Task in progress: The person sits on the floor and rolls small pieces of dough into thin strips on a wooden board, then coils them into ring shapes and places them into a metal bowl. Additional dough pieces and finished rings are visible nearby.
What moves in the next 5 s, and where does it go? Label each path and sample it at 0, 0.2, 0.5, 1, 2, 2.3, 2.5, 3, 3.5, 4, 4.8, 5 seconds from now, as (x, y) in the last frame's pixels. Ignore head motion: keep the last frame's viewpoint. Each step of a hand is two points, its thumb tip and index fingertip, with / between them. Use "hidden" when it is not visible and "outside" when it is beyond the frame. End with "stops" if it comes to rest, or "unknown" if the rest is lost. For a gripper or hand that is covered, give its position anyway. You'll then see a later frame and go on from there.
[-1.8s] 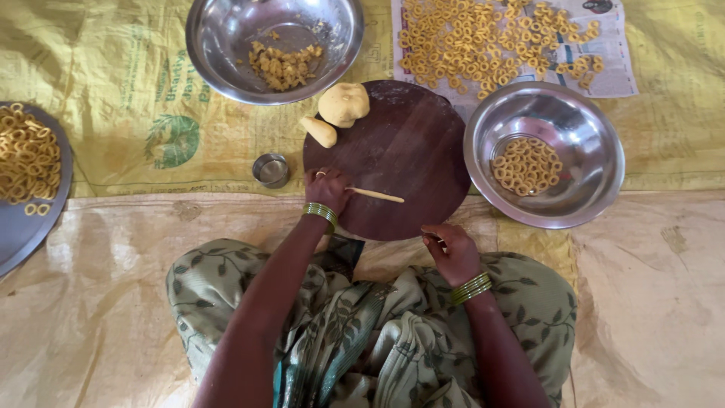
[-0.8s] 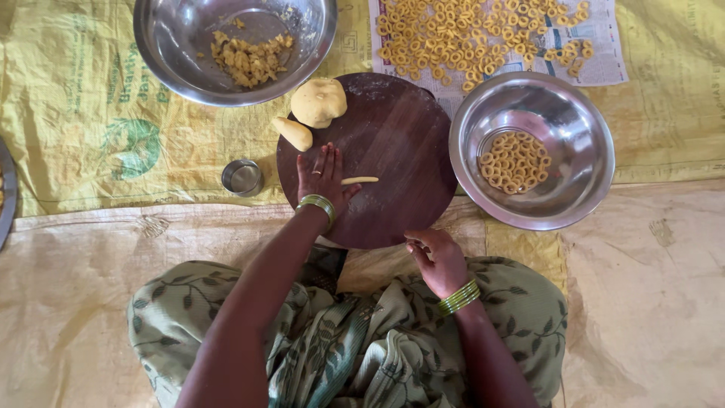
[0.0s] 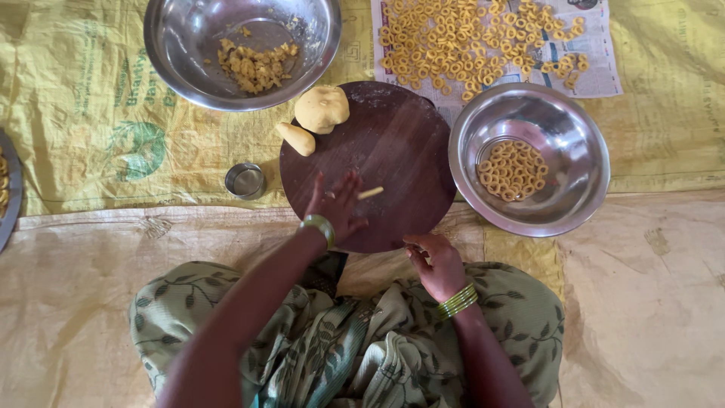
thin yellow dough strip: (361, 195) (355, 219) (361, 189) (354, 208) (355, 199) (362, 213) (352, 192) (361, 211) (359, 210) (349, 192) (348, 199) (358, 218)
left hand: (367, 220)/(361, 181) (376, 263)/(369, 221) (374, 201)/(358, 164) (384, 239)/(373, 199) (392, 224)/(382, 181) (402, 251)/(391, 209) (391, 200)/(375, 162) (403, 244)/(392, 203) (402, 248)/(393, 206) (398, 206)/(384, 166) (407, 220)/(393, 181) (410, 254)/(401, 212)

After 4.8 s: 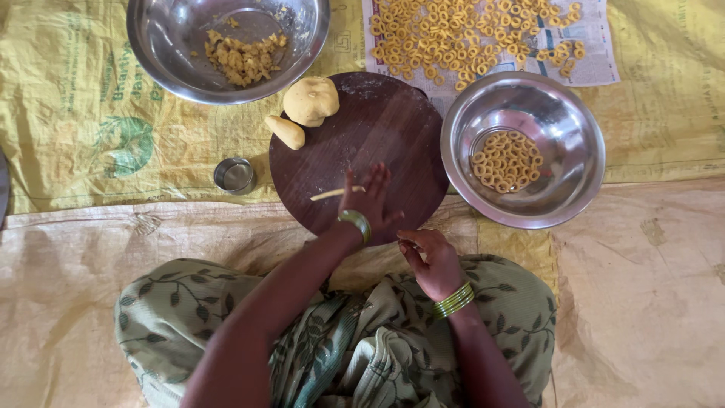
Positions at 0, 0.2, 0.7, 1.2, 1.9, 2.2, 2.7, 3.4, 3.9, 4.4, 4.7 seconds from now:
thin yellow dough strip: (341, 192) (351, 211) (342, 191) (369, 203) (341, 186) (345, 203) (347, 201) (352, 204) (356, 208) (361, 211) (355, 192)
left hand: (401, 212)/(387, 172) (404, 246)/(395, 204) (401, 214)/(390, 175) (367, 205)/(354, 164) (396, 206)/(385, 165) (400, 237)/(393, 193) (403, 241)/(393, 196) (403, 251)/(398, 205) (393, 246)/(382, 200) (395, 257)/(392, 209) (390, 206)/(377, 165)

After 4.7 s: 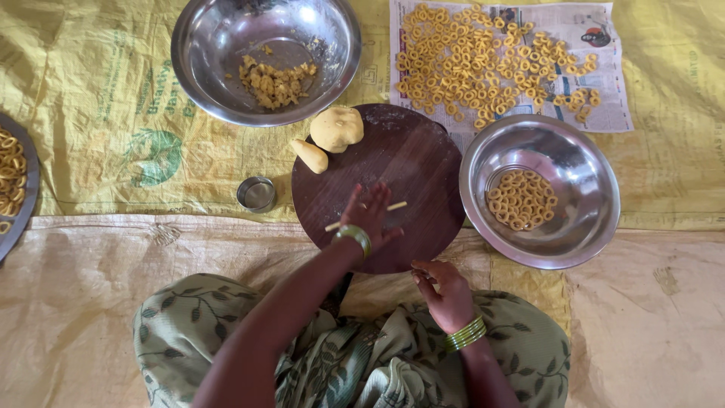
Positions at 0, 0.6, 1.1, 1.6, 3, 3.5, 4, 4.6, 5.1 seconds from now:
thin yellow dough strip: (367, 215) (370, 228) (364, 233) (372, 236) (370, 224) (373, 232) (360, 210) (354, 210) (364, 213)
left hand: (401, 232)/(391, 191) (411, 260)/(402, 215) (411, 262)/(409, 217) (399, 279)/(392, 232) (399, 253)/(386, 211) (401, 280)/(393, 236) (374, 231)/(351, 194) (365, 229)/(344, 193) (373, 232)/(353, 195)

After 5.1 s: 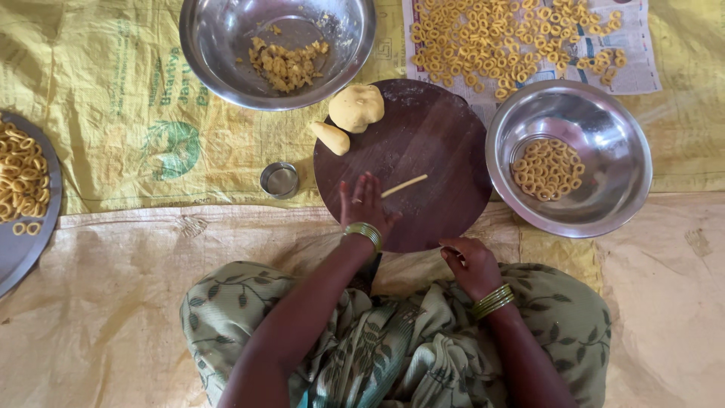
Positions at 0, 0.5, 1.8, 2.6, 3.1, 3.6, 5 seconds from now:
thin yellow dough strip: (389, 193) (397, 203) (396, 208) (371, 189) (387, 202) (390, 197) (439, 134)
left hand: (399, 211)/(376, 176) (419, 238)/(395, 201) (415, 256)/(388, 215) (375, 209)/(334, 183) (356, 219)/(340, 205) (351, 212)/(349, 212) (439, 98)/(434, 91)

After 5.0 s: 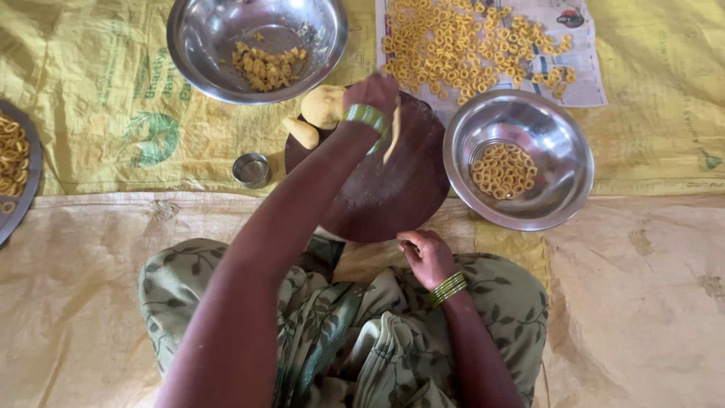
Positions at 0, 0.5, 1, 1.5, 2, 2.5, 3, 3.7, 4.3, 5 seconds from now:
thin yellow dough strip: (397, 128) (367, 152) (362, 160) (362, 160) (362, 158) (368, 161) (382, 172) (380, 171) (372, 182) (376, 188)
left hand: (394, 95)/(391, 88) (356, 186)/(350, 180) (338, 194)/(330, 176) (363, 208)/(340, 181) (370, 207)/(344, 179) (377, 219)/(354, 184) (395, 240)/(381, 205) (353, 200)/(353, 201) (382, 242)/(362, 204) (388, 250)/(364, 214)

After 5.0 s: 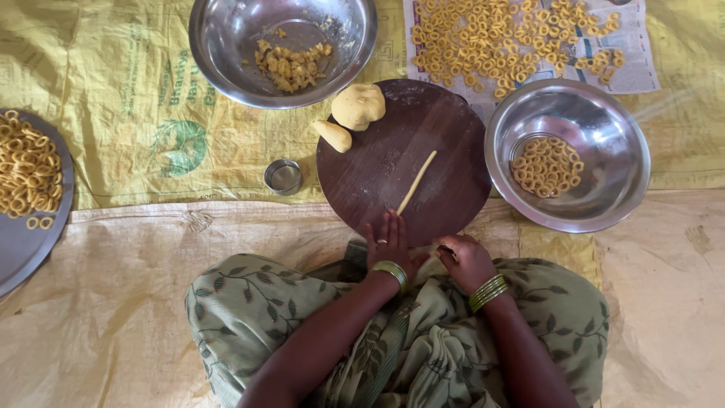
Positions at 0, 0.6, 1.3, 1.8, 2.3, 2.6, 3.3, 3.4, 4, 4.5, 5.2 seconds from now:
thin yellow dough strip: (413, 187) (410, 184) (398, 177) (372, 166) (402, 185) (401, 182) (392, 182) stops
left hand: (427, 252)/(400, 215) (426, 248)/(397, 211) (408, 235)/(381, 203) (365, 199)/(316, 175) (376, 209)/(347, 168) (392, 232)/(349, 174) (369, 218)/(314, 171) (369, 214)/(312, 171) (358, 210)/(305, 178) (363, 226)/(314, 182) (410, 231)/(382, 199)

